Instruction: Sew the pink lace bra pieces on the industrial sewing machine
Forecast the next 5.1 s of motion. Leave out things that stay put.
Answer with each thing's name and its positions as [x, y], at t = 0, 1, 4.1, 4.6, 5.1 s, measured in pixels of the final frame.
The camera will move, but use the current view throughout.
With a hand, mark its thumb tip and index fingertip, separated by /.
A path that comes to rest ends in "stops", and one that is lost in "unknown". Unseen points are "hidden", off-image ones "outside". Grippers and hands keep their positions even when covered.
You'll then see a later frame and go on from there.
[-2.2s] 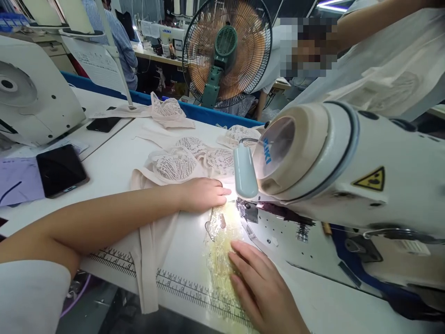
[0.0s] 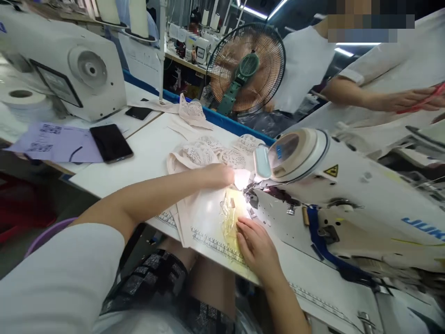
pink lace bra: [205, 161] [212, 162] [208, 147] stops
purple QR code ticket: [57, 144] [57, 144] [66, 153] [121, 163] [201, 178]
black smartphone: [111, 143] [111, 143] [103, 141] [104, 161] [262, 286]
left hand: [227, 180]/[225, 185] [186, 174]/[190, 171] [37, 159]/[33, 159] unknown
right hand: [240, 234]/[236, 223] [239, 239]/[236, 228] [88, 154]/[106, 144] [98, 191]/[129, 161] [272, 324]/[277, 280]

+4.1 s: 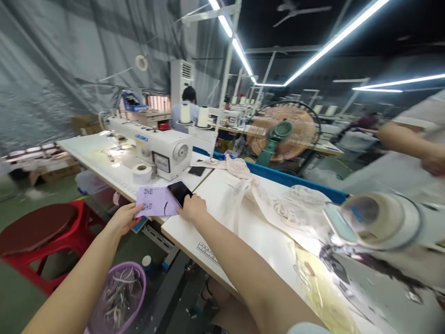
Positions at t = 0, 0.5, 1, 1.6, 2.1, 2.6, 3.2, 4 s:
purple QR code ticket: [157, 201] [206, 216] [313, 249] [292, 275] [290, 272] [274, 255] stops
black smartphone: [181, 193] [198, 212] outside outside outside outside outside outside
right hand: [176, 204]/[185, 196] [202, 238]/[211, 213] outside outside outside outside outside/[343, 298] outside/[372, 310]

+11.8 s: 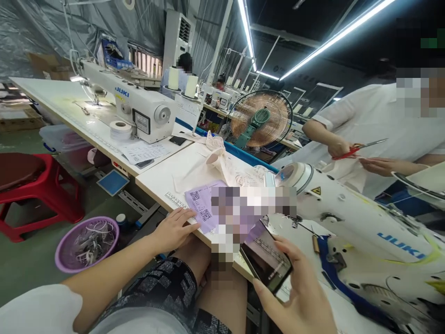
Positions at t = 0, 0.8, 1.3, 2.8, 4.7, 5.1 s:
purple QR code ticket: [212, 208] [210, 206] [212, 208] [206, 198] stops
black smartphone: hidden [280, 267] [325, 318] [240, 233] [236, 229] [236, 229]
left hand: [188, 231]/[199, 226] [187, 229]/[199, 225] [185, 228]/[198, 224] [184, 210]/[184, 205] [183, 203]/[187, 200] [183, 202]/[187, 199]

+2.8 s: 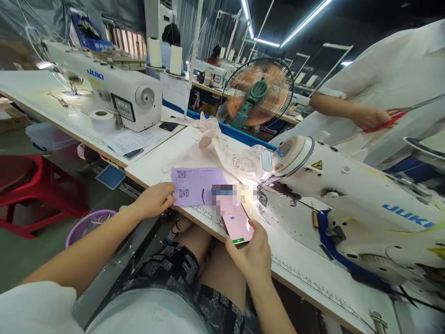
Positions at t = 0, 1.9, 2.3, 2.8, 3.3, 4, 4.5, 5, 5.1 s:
right hand: [230, 235]/[249, 221] [261, 236]/[254, 218] [244, 215]/[241, 201] [262, 227]/[256, 221] [255, 222]/[249, 218] [253, 223]/[245, 214] [253, 225]/[245, 218] [262, 223]/[254, 216] [266, 225]/[259, 217]

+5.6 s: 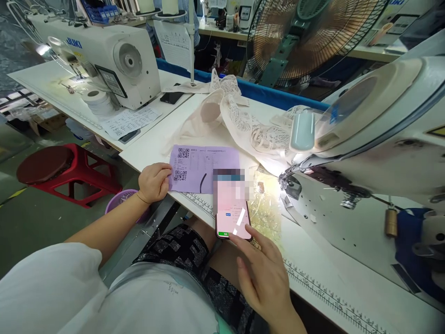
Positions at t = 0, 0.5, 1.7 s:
right hand: [244, 260]/[235, 238] [243, 258]/[231, 237] [239, 252]/[239, 231]

